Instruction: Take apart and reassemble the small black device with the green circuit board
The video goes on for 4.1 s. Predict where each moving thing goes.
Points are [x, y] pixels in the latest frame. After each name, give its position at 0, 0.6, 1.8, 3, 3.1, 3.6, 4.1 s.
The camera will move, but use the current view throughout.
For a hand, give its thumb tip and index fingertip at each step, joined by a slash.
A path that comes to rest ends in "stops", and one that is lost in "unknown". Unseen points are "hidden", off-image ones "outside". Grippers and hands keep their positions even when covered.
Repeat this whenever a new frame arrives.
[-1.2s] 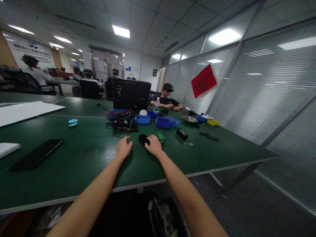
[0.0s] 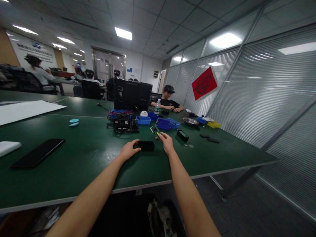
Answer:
black device casing: [144, 145] [145, 147] [166, 137] [165, 137] [164, 136] [158, 137] [159, 136]
green circuit board: [157, 132] [146, 140] [167, 135] [166, 136] [164, 135] hidden hidden
right hand: [159, 135]/[159, 133] [151, 143]/[150, 139] [165, 139]/[171, 137] [165, 137]/[169, 140] [163, 138]/[167, 138] [160, 141]/[162, 136] [161, 141]/[164, 136]

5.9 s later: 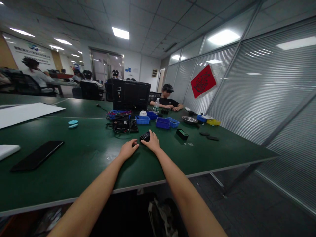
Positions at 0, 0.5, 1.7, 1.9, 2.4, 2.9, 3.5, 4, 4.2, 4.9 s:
black device casing: [145, 138] [137, 138] [102, 140] [85, 139] [76, 138] [80, 138] [112, 139] [140, 140] [143, 141] [160, 135]
left hand: [138, 145]/[137, 140] [136, 143]/[129, 132] [101, 145]/[94, 141] [86, 144]/[75, 142] [80, 142]/[65, 142] [84, 142]/[71, 141] [114, 144]/[106, 140] [143, 148]/[136, 138] [143, 151]/[140, 139] [135, 145]/[136, 138]
right hand: [143, 141]/[151, 130] [146, 141]/[149, 132] [152, 139]/[152, 134] [151, 139]/[151, 134] [151, 139]/[150, 135] [151, 139]/[149, 135] [150, 139]/[149, 136] [151, 138]/[149, 136] [148, 137]/[149, 135] [159, 138]/[164, 137]

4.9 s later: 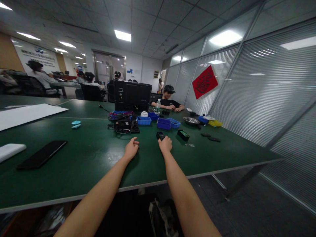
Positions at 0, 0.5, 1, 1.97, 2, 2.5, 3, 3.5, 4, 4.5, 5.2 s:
black device casing: [161, 136] [162, 136] [162, 137] [164, 135] [164, 134] [161, 131] [152, 138] [151, 140] [146, 142] stops
green circuit board: hidden hidden hidden hidden hidden hidden [163, 136] [163, 136] [163, 136] [162, 136] [157, 138]
left hand: [136, 146]/[137, 138] [136, 146]/[137, 139] [136, 146]/[138, 139] [137, 146]/[139, 140] [137, 145]/[139, 140] [137, 145]/[139, 140] [137, 145]/[139, 140] [137, 146]/[139, 141] [145, 149]/[145, 140] [145, 148]/[146, 143] [145, 148]/[146, 143]
right hand: [160, 139]/[165, 138] [161, 141]/[166, 138] [161, 141]/[167, 138] [162, 139]/[168, 136] [162, 138]/[168, 136] [162, 132]/[162, 131] [158, 137]/[152, 139] [157, 136]/[157, 142] [151, 137]/[151, 141] [162, 139]/[166, 139] [157, 139]/[161, 140]

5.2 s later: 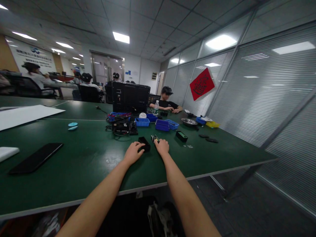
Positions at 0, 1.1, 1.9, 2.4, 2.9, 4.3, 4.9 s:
black device casing: [144, 144] [143, 146] [144, 147] [144, 148] [144, 148] [158, 140] [153, 141]
green circuit board: [155, 140] [146, 141] [152, 134] [146, 139] [145, 142] [159, 137] [154, 138]
left hand: [143, 150]/[145, 145] [142, 150]/[137, 136] [141, 152]/[139, 145] [141, 151]/[139, 144] [141, 151]/[138, 144] [139, 149]/[137, 141] [139, 149]/[137, 140]
right hand: [155, 140]/[159, 142] [151, 145]/[150, 140] [155, 138]/[157, 136] [151, 143]/[150, 138] [151, 145]/[149, 140] [160, 138]/[162, 140] [156, 139]/[157, 142]

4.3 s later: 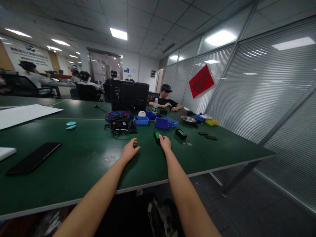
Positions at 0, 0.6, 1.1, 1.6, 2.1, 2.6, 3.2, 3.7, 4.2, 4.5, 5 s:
black device casing: [157, 138] [153, 140] [146, 140] [155, 137] [149, 138] [138, 141] [127, 140] [87, 139] [77, 139] [89, 140] [122, 140]
green circuit board: [158, 135] [154, 136] [145, 140] hidden hidden hidden hidden hidden hidden hidden hidden
left hand: [139, 148]/[137, 139] [139, 148]/[137, 139] [139, 147]/[137, 139] [139, 147]/[137, 139] [138, 147]/[137, 139] [141, 146]/[135, 137] [128, 144]/[123, 140] [91, 143]/[82, 141] [82, 141]/[68, 142] [93, 143]/[82, 142] [124, 144]/[118, 142]
right hand: [160, 136]/[161, 138] [156, 137]/[157, 140] [149, 143]/[149, 137] [155, 142]/[159, 136] [148, 139]/[153, 136] [143, 140]/[142, 143] [146, 141]/[146, 142] stops

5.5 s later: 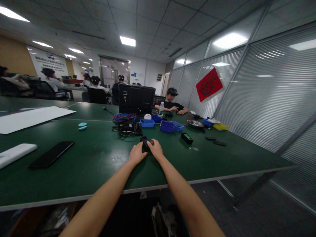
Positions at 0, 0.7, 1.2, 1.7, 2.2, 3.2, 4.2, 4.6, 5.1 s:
black device casing: [145, 144] [160, 139] [162, 139] [162, 140] [164, 139] [149, 143] [150, 145] stops
green circuit board: hidden hidden hidden hidden hidden [165, 140] [164, 139] [161, 139] [156, 141]
left hand: [146, 153]/[144, 142] [143, 149]/[143, 144] [143, 150]/[143, 145] [143, 150]/[144, 146] [143, 150]/[144, 146] [143, 149]/[144, 145] [148, 153]/[150, 146] [147, 151]/[148, 150] [148, 151]/[149, 150]
right hand: [148, 142]/[151, 140] [159, 143]/[164, 143] [161, 143]/[166, 142] [161, 143]/[167, 143] [162, 143]/[168, 143] [154, 139]/[153, 144] [167, 139]/[169, 142] [162, 142]/[164, 140] [160, 141]/[162, 142]

